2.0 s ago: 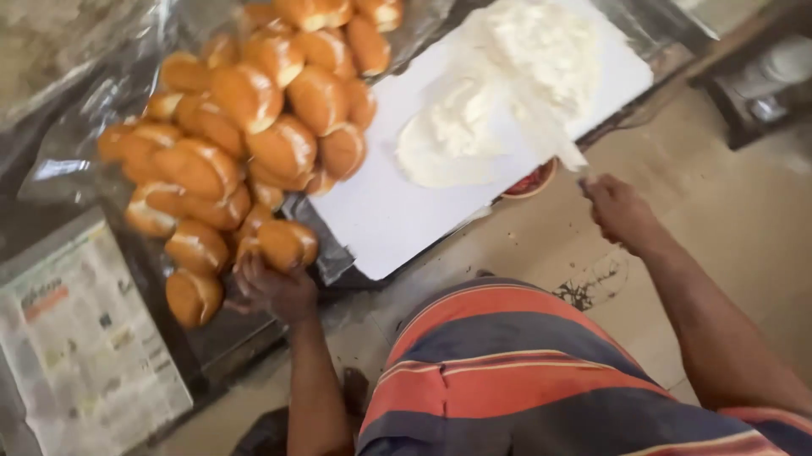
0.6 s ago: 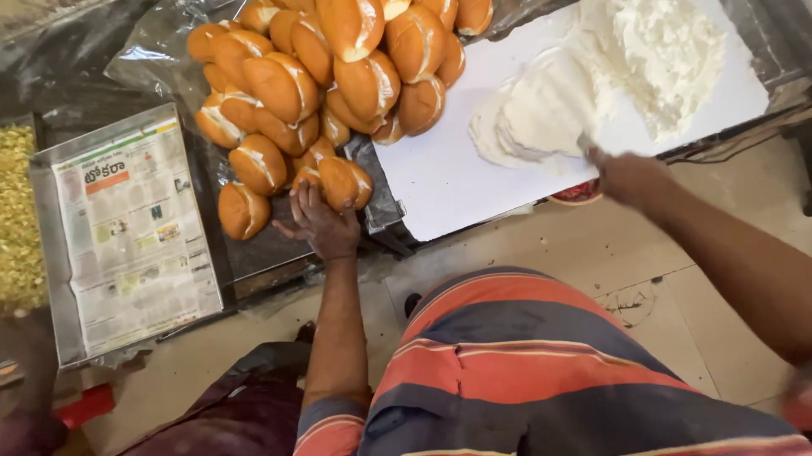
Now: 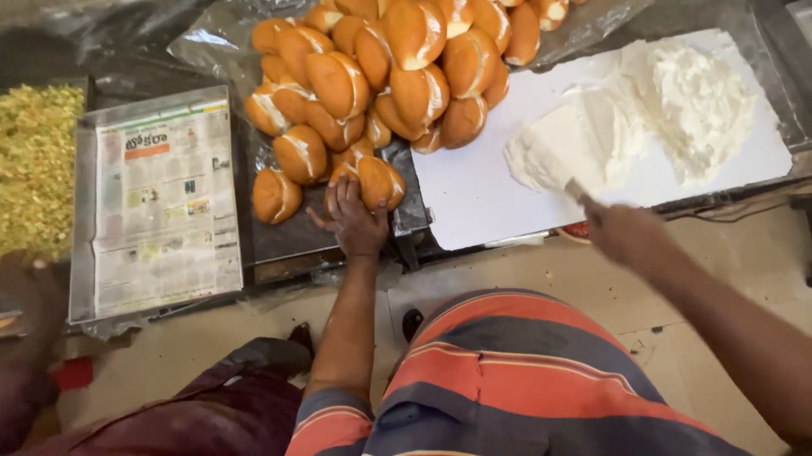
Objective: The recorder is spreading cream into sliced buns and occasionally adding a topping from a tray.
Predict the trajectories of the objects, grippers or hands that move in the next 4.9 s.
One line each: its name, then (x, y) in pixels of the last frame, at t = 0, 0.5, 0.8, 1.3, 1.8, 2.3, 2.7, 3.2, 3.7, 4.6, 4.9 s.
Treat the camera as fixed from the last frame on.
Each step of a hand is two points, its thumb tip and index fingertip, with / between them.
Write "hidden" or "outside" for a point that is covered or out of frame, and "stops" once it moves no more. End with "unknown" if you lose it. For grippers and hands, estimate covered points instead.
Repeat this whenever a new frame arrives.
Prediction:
blue-handled spreading knife: (566, 181) (615, 172) (552, 210) (582, 169) (668, 164) (581, 191) (606, 170) (644, 153) (646, 167) (600, 146) (616, 168)
left hand: (381, 193)/(350, 177) (387, 192)/(356, 176) (384, 195)/(352, 177) (380, 190)/(354, 174) (378, 188)/(349, 173) (379, 190)/(351, 174) (369, 180)/(343, 162) (414, 143)/(393, 123) (390, 171)/(373, 154) (327, 180)/(309, 158) (291, 214)/(275, 195)
right hand: (595, 205)/(591, 191) (632, 218)/(607, 188) (582, 228)/(565, 205) (597, 203)/(597, 185) (674, 224)/(675, 225) (594, 218)/(588, 244) (626, 209)/(644, 178) (640, 210)/(638, 199) (650, 220)/(656, 216) (621, 178)/(621, 157) (641, 205)/(632, 185)

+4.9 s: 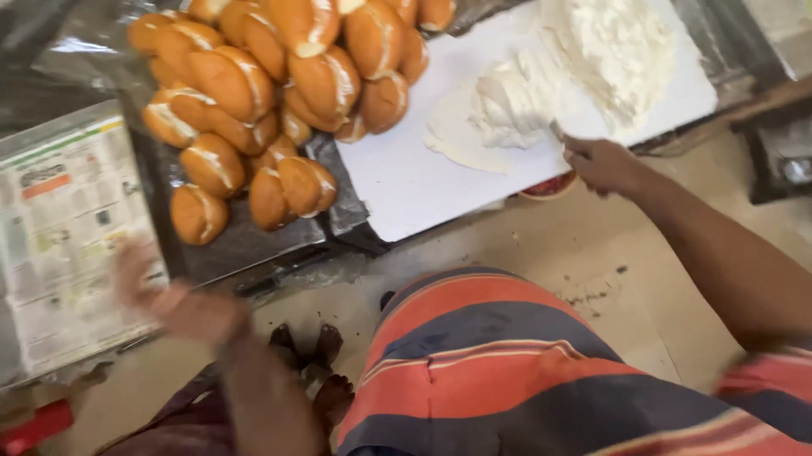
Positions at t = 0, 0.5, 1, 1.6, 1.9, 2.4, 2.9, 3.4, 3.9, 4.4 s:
blue-handled spreading knife: (551, 123) (543, 124) (530, 113) (526, 143) (563, 80) (515, 131) (533, 145) (515, 126) (508, 152) (510, 118)
left hand: (199, 247)/(174, 229) (238, 221)/(202, 216) (232, 210)/(192, 215) (233, 210)/(193, 216) (240, 207)/(199, 212) (238, 206)/(199, 211) (237, 210)/(196, 214) (240, 208)/(200, 210) (242, 204)/(201, 207) (248, 205)/(206, 205)
right hand: (579, 159)/(569, 139) (574, 160)/(566, 142) (549, 154)/(542, 136) (535, 173)/(524, 150) (589, 125)/(565, 108) (543, 161)/(539, 145) (537, 161)/(533, 150) (530, 164)/(528, 149) (525, 184)/(506, 162) (522, 160)/(519, 154)

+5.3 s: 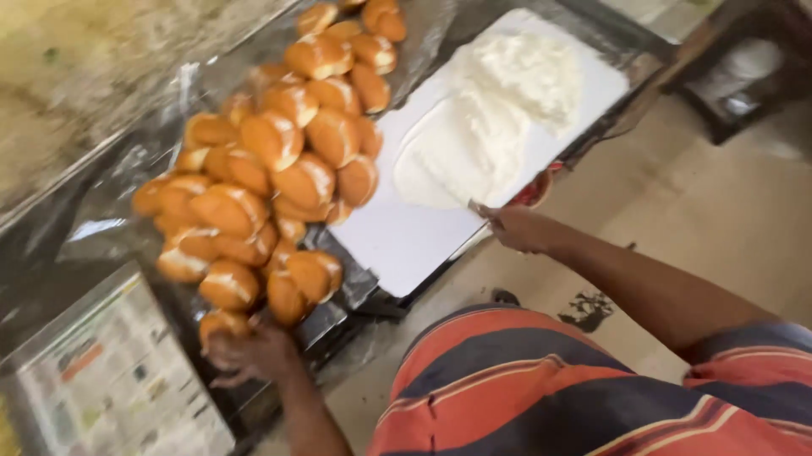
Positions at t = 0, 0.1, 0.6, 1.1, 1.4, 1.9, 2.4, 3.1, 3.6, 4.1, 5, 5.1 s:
blue-handled spreading knife: (462, 198) (484, 199) (546, 143) (488, 135) (489, 156) (526, 122) (519, 148) (465, 152) (482, 128) (467, 157) (481, 166) (528, 142)
left hand: (251, 310)/(213, 328) (243, 312)/(203, 331) (233, 323)/(201, 333) (233, 324)/(203, 334) (236, 324)/(203, 339) (245, 319)/(209, 336) (246, 321)/(215, 334) (262, 307)/(227, 315) (265, 309)/(231, 315) (268, 305)/(232, 311) (252, 317)/(217, 330) (250, 320)/(217, 333)
right hand: (505, 217)/(485, 191) (526, 241)/(504, 210) (566, 209)/(570, 189) (505, 181)/(510, 162) (533, 188)/(528, 161) (556, 151)/(555, 149) (556, 135)/(543, 130) (504, 162)/(496, 153) (514, 167)/(496, 149) (491, 181)/(485, 159) (514, 196)/(503, 177) (551, 174)/(551, 148)

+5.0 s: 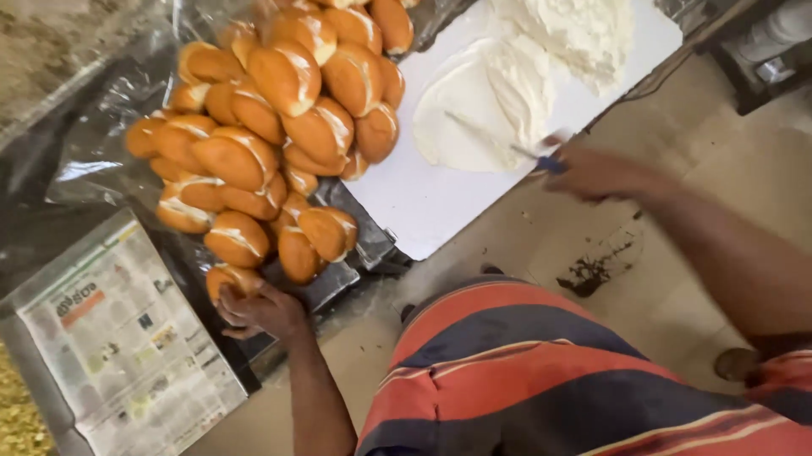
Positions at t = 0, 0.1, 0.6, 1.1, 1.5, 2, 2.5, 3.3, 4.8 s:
blue-handled spreading knife: (510, 146) (565, 124) (566, 149) (541, 90) (570, 124) (514, 109) (542, 119) (505, 124) (489, 171)
right hand: (541, 181)/(532, 159) (585, 161)/(588, 133) (581, 167)/(584, 182) (548, 142)/(552, 127) (593, 160)/(583, 156) (545, 127)/(549, 123) (563, 148)/(537, 131) (531, 148)/(521, 140) (517, 168)/(511, 150)

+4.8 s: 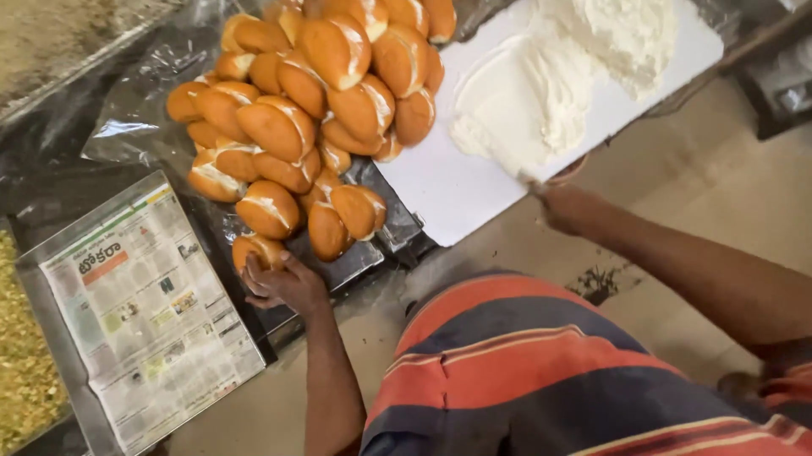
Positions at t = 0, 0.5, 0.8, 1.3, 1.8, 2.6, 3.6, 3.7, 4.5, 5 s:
blue-handled spreading knife: (515, 168) (567, 161) (613, 128) (552, 135) (579, 131) (571, 109) (560, 127) (549, 103) (516, 119) (514, 160)
right hand: (545, 166)/(538, 149) (588, 205)/(591, 172) (630, 166)/(631, 171) (567, 157)/(561, 185) (601, 167)/(595, 156) (614, 131)/(582, 116) (578, 149)/(571, 131) (574, 144)/(566, 123) (544, 143)/(534, 135) (553, 179)/(541, 161)

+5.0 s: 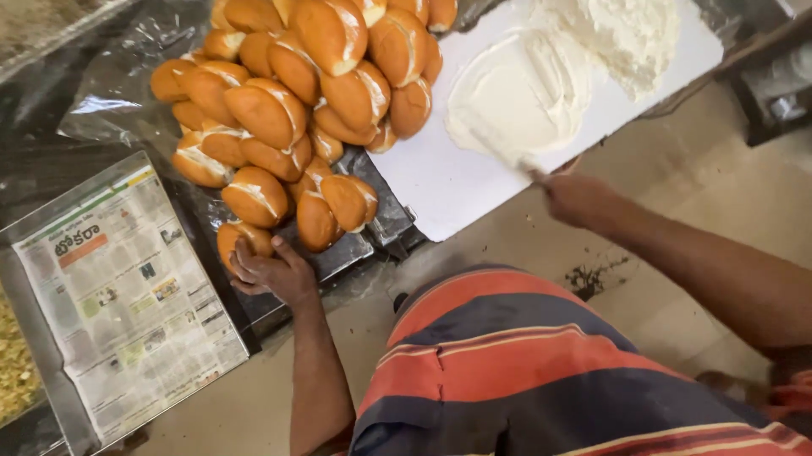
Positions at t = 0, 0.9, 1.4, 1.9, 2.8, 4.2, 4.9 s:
blue-handled spreading knife: (514, 157) (549, 135) (554, 127) (550, 172) (514, 196) (534, 158) (622, 120)
left hand: (279, 236)/(241, 240) (284, 240)/(246, 242) (282, 237)/(245, 239) (280, 234)/(243, 237) (249, 242)/(215, 239) (252, 249)/(215, 255) (246, 250)/(212, 255)
right hand: (552, 177)/(540, 159) (530, 174)/(523, 162) (585, 165)/(573, 133) (571, 210)/(579, 220) (555, 205)/(565, 226) (556, 177)/(553, 199) (650, 150)/(641, 171)

